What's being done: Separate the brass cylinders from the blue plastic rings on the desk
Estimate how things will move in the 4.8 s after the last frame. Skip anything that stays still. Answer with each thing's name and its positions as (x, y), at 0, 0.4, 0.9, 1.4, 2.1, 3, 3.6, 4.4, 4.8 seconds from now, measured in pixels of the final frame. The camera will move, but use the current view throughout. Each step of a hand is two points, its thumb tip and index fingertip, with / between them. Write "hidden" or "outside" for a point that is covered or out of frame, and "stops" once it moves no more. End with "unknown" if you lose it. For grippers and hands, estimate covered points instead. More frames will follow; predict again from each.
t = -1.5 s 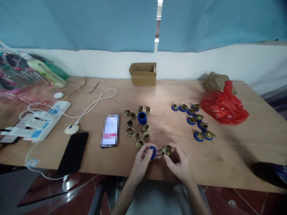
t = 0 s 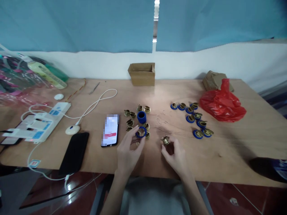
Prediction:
blue plastic ring: (141, 132) (141, 115) stops
brass cylinder: (165, 140) (165, 140) (166, 140) (162, 142) (132, 145) (140, 145) stops
blue plastic ring: (198, 135) (198, 135) (198, 135) (198, 135) (197, 134) (171, 144) (159, 146) (157, 146) (159, 147)
brass cylinder: (198, 133) (198, 133) (198, 133) (198, 133) (199, 133) (172, 143) (160, 148) stops
left hand: (143, 138)/(139, 127) (142, 118)/(140, 110) (144, 118)/(140, 109) (164, 146)/(163, 137) (133, 149)/(131, 142) (147, 151)/(148, 146) (159, 150)/(160, 145) (157, 150)/(159, 146) (156, 150)/(156, 146)
right hand: (164, 145)/(165, 141) (164, 145)/(165, 143) (164, 144)/(166, 138) (166, 148)/(165, 138) (199, 139)/(199, 134) (179, 146)/(176, 145) (164, 150)/(163, 145) (163, 150)/(161, 147) (162, 150)/(161, 147)

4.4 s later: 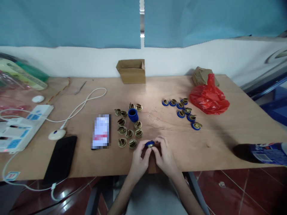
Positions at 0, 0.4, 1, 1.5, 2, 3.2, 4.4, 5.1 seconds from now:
blue plastic ring: (150, 143) (152, 144) (152, 143) (149, 146) (149, 147) (132, 111) stops
brass cylinder: (150, 146) (152, 145) (152, 143) (150, 141) (154, 137) (154, 137) (154, 144) (154, 146)
left hand: (150, 147)/(152, 143) (149, 147)/(149, 143) (151, 148)/(148, 145) (147, 146)/(145, 145) (145, 146)/(145, 141) (128, 109)/(128, 105) (155, 148)/(156, 138) (154, 148)/(158, 142)
right hand: (156, 146)/(153, 144) (155, 146)/(153, 144) (155, 146)/(156, 141) (154, 152)/(152, 147) (155, 148)/(154, 139) (157, 145)/(153, 140) stops

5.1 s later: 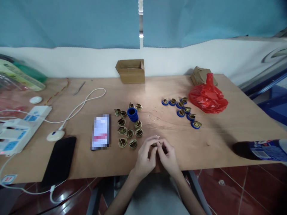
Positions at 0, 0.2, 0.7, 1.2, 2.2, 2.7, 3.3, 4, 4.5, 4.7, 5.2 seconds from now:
brass cylinder: (154, 145) (155, 145) (155, 142) (155, 142) (149, 140) (153, 142) (153, 140) (144, 128) stops
left hand: (154, 147)/(159, 141) (155, 148)/(159, 140) (152, 145)/(157, 137) (152, 144)/(157, 138) (152, 141)/(154, 136) (154, 144)/(157, 142) (152, 143)/(156, 133) (152, 137)/(160, 132) (164, 146)/(170, 146) stops
right hand: (157, 143)/(156, 147) (158, 142)/(158, 150) (156, 145)/(158, 153) (157, 145)/(158, 153) (161, 141)/(157, 145) (164, 123)/(164, 125) (168, 115)/(167, 111) (177, 108)/(177, 102) (175, 109)/(171, 103) (173, 109)/(170, 101) (174, 98)/(172, 97)

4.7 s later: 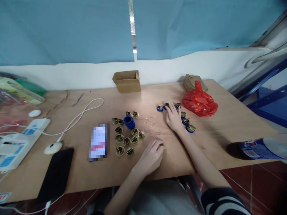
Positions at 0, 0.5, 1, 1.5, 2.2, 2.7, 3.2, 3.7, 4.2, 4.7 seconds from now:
blue plastic ring: (166, 107) (166, 107) (152, 132) (148, 132) (148, 133) (149, 132) (147, 132) (149, 134) stops
brass cylinder: (167, 105) (167, 106) (153, 131) (150, 134) (147, 132) (151, 135) (149, 134) (149, 138) stops
left hand: (162, 151)/(167, 151) (162, 150)/(166, 149) (151, 135)/(153, 135) (152, 138)/(152, 131) (150, 141)/(144, 129) (148, 141)/(147, 130) (148, 139)/(148, 131) (154, 143)/(150, 131) stops
right hand: (168, 114)/(165, 107) (169, 104)/(167, 103) (157, 128)/(156, 130) (153, 137)/(152, 130) (154, 138)/(153, 132) (154, 138)/(153, 132) (153, 138)/(150, 130) (154, 138)/(152, 132) (154, 137)/(151, 132) (153, 137)/(153, 135)

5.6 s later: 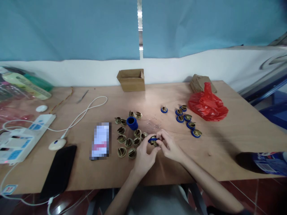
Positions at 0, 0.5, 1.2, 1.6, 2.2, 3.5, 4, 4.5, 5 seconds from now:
blue plastic ring: (152, 140) (151, 140) (152, 142) (154, 139) (151, 139) (131, 120) stops
brass cylinder: (154, 143) (151, 138) (155, 140) (156, 138) (157, 133) (156, 136) (156, 135) (152, 139) (150, 140)
left hand: (156, 146)/(155, 136) (154, 145)/(153, 133) (149, 141)/(154, 135) (156, 144)/(152, 132) (153, 142)/(151, 132) (135, 121)/(128, 113) (154, 138)/(156, 132) (153, 138)/(156, 134) (154, 139)/(157, 135)
right hand: (158, 140)/(158, 141) (157, 141)/(158, 141) (156, 137)/(158, 141) (158, 136)/(160, 140) (159, 134)/(164, 136) (156, 137)/(163, 138) (155, 141)/(163, 139) (153, 145)/(160, 144) (154, 143)/(156, 148)

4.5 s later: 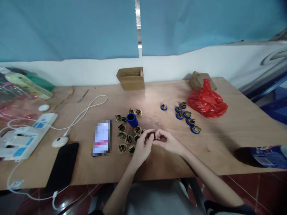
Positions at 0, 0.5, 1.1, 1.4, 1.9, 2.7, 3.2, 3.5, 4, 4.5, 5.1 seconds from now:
brass cylinder: (151, 136) (150, 136) (151, 135) (152, 141) hidden hidden hidden hidden hidden hidden hidden
blue plastic ring: (164, 108) (164, 108) (164, 108) (164, 108) (164, 108) (157, 112) (154, 123) (154, 124) (155, 127) (154, 128) (154, 130)
brass cylinder: (164, 106) (164, 106) (164, 106) (164, 106) (164, 106) (159, 110) (154, 125) (155, 127) (155, 130) (155, 129) (154, 126)
left hand: (153, 134)/(156, 131) (153, 135)/(156, 131) (149, 133)/(153, 129) (155, 143)/(157, 137) (148, 149)/(156, 144) (154, 132)/(155, 126) (156, 127)/(154, 121) (158, 132)/(156, 123) (157, 134)/(157, 125) (156, 134)/(157, 124) (154, 134)/(155, 124)
right hand: (152, 141)/(159, 140) (153, 139)/(156, 144) (157, 132)/(159, 138) (161, 125)/(159, 125) (164, 124)/(160, 121) (161, 109)/(161, 111) (158, 128)/(156, 122) (158, 128)/(158, 123) (159, 128)/(159, 126) (159, 128)/(159, 130) (160, 133)/(157, 132)

